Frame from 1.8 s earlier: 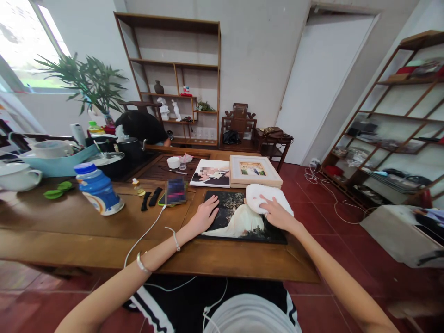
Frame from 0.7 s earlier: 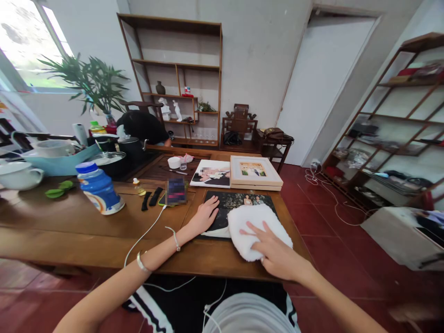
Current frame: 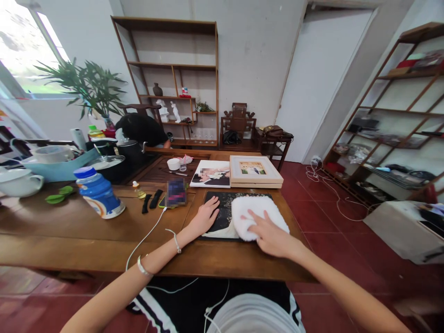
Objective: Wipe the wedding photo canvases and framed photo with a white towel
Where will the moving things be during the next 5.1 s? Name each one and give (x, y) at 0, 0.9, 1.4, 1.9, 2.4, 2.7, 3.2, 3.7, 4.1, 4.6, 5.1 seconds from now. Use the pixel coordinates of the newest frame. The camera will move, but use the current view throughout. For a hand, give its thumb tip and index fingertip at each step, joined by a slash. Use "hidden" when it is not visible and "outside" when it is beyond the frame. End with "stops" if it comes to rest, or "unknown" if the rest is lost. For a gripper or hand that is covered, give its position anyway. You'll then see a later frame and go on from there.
white fluffy towel: (259, 216) (248, 226) (248, 197) (245, 228) (248, 206) (246, 222) (237, 208) (251, 205) (224, 195) (262, 195) (266, 227)
left hand: (218, 210)/(222, 202) (218, 210)/(222, 203) (218, 210)/(222, 203) (217, 210)/(222, 203) (218, 210)/(222, 203) (218, 210)/(222, 203) (214, 201)/(217, 192) (221, 211)/(225, 205) (221, 212)/(226, 207) (220, 211)/(224, 203) (219, 210)/(221, 202)
right hand: (265, 240)/(247, 236) (256, 251)/(236, 248) (246, 214)/(234, 207) (241, 255)/(232, 248) (233, 225)/(232, 222) (236, 246)/(232, 240) (224, 228)/(221, 222) (239, 218)/(236, 217) (211, 193)/(212, 198) (252, 200)/(250, 200) (262, 246)/(260, 246)

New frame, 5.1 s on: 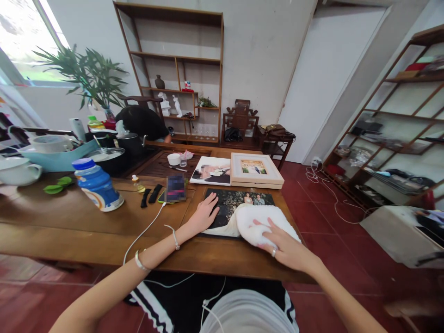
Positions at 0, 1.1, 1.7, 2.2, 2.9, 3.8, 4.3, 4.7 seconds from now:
white fluffy towel: (266, 227) (270, 199) (271, 211) (268, 226) (263, 203) (234, 205) (262, 218) (249, 223)
dark wedding photo canvas with white back: (243, 214) (243, 214) (243, 214) (240, 214) (244, 214) (241, 214) (245, 220) (247, 224)
left hand: (218, 207)/(221, 199) (218, 208)/(221, 199) (218, 208)/(221, 199) (218, 208)/(220, 199) (218, 208)/(221, 199) (207, 191)/(210, 185) (204, 189)/(206, 191) (197, 184)/(201, 187)
right hand: (261, 245)/(258, 245) (270, 216)/(257, 209) (275, 230)/(261, 227) (278, 252)/(259, 251) (260, 221)/(246, 215) (231, 224)/(218, 220) (266, 241)/(251, 239) (231, 267)/(234, 247)

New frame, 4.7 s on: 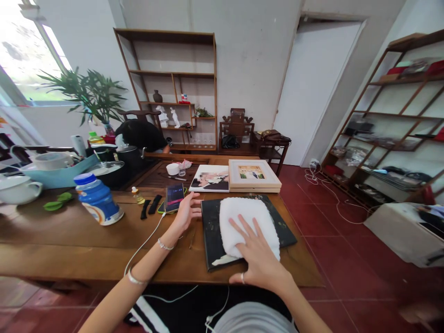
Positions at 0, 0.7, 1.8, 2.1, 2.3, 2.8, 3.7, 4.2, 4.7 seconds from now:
white fluffy towel: (248, 228) (239, 231) (322, 208) (285, 215) (274, 221) (271, 220) (265, 210) (273, 231) (263, 204)
dark wedding photo canvas with white back: (246, 229) (241, 230) (239, 218) (239, 222) (240, 224) (237, 219) stops
right hand: (233, 275)/(235, 254) (239, 255)/(245, 265) (307, 215)/(323, 211) (291, 240)/(289, 249) (284, 243)/(269, 243) (274, 238)/(257, 235) (272, 231)/(255, 226) (279, 252)/(262, 252) (261, 219)/(253, 217)

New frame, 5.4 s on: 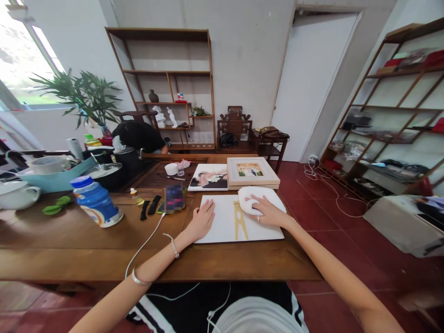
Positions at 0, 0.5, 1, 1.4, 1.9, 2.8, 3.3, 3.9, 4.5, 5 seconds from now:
white fluffy towel: (261, 203) (277, 233) (260, 201) (257, 230) (248, 219) (244, 235) (236, 201) (238, 202) (239, 215) (229, 228)
left hand: (213, 213)/(216, 204) (213, 213)/(217, 205) (213, 213)/(217, 204) (213, 213)/(217, 204) (213, 213)/(217, 204) (212, 213)/(217, 204) (212, 212)/(216, 203) (210, 208)/(214, 203) (211, 208)/(216, 203) (207, 201)/(212, 197)
right hand: (254, 217)/(251, 214) (275, 250)/(269, 252) (252, 210)/(249, 211) (257, 253)/(247, 252) (242, 243)/(234, 240) (237, 260)/(228, 254) (232, 218)/(225, 215) (233, 219)/(228, 215) (236, 233)/(230, 231) (229, 249)/(223, 249)

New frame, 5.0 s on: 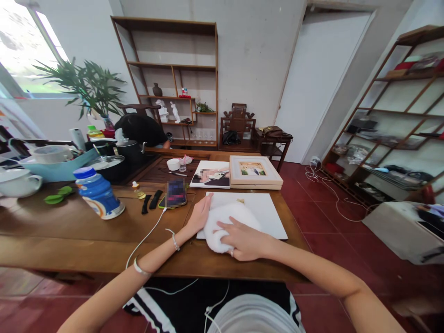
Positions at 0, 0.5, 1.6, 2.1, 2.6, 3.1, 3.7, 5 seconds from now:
white fluffy towel: (231, 227) (227, 197) (267, 202) (278, 231) (266, 197) (278, 228) (275, 222) (265, 202)
left hand: (210, 198)/(214, 194) (218, 211)/(225, 208) stops
right hand: (230, 248)/(224, 247) (214, 197)/(219, 200) (276, 215)/(263, 217) (293, 256)/(271, 254) (272, 212)/(257, 206) (292, 252)/(269, 247) (285, 242)/(264, 237) (270, 221)/(254, 214)

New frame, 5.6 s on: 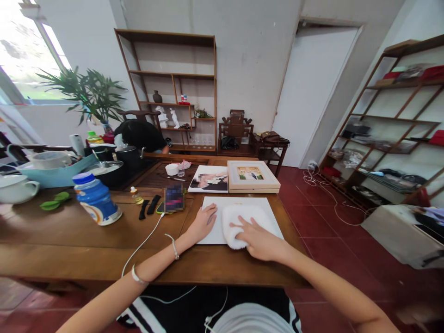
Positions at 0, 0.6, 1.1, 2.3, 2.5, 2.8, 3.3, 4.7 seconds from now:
white fluffy towel: (248, 225) (249, 235) (242, 204) (241, 238) (241, 217) (241, 203) (240, 219) (229, 232)
left hand: (215, 215)/(220, 210) (215, 215)/(220, 210) (215, 215)/(220, 209) (212, 217)/(220, 210) (214, 215)/(220, 210) (214, 215)/(220, 210) (213, 216)/(221, 210) (209, 204)/(213, 198)
right hand: (255, 246)/(235, 242) (252, 248)/(234, 248) (246, 220)/(231, 217) (241, 258)/(226, 257) (245, 233)/(230, 231) (240, 219)/(228, 215) (241, 235)/(228, 234) (233, 250)/(221, 253)

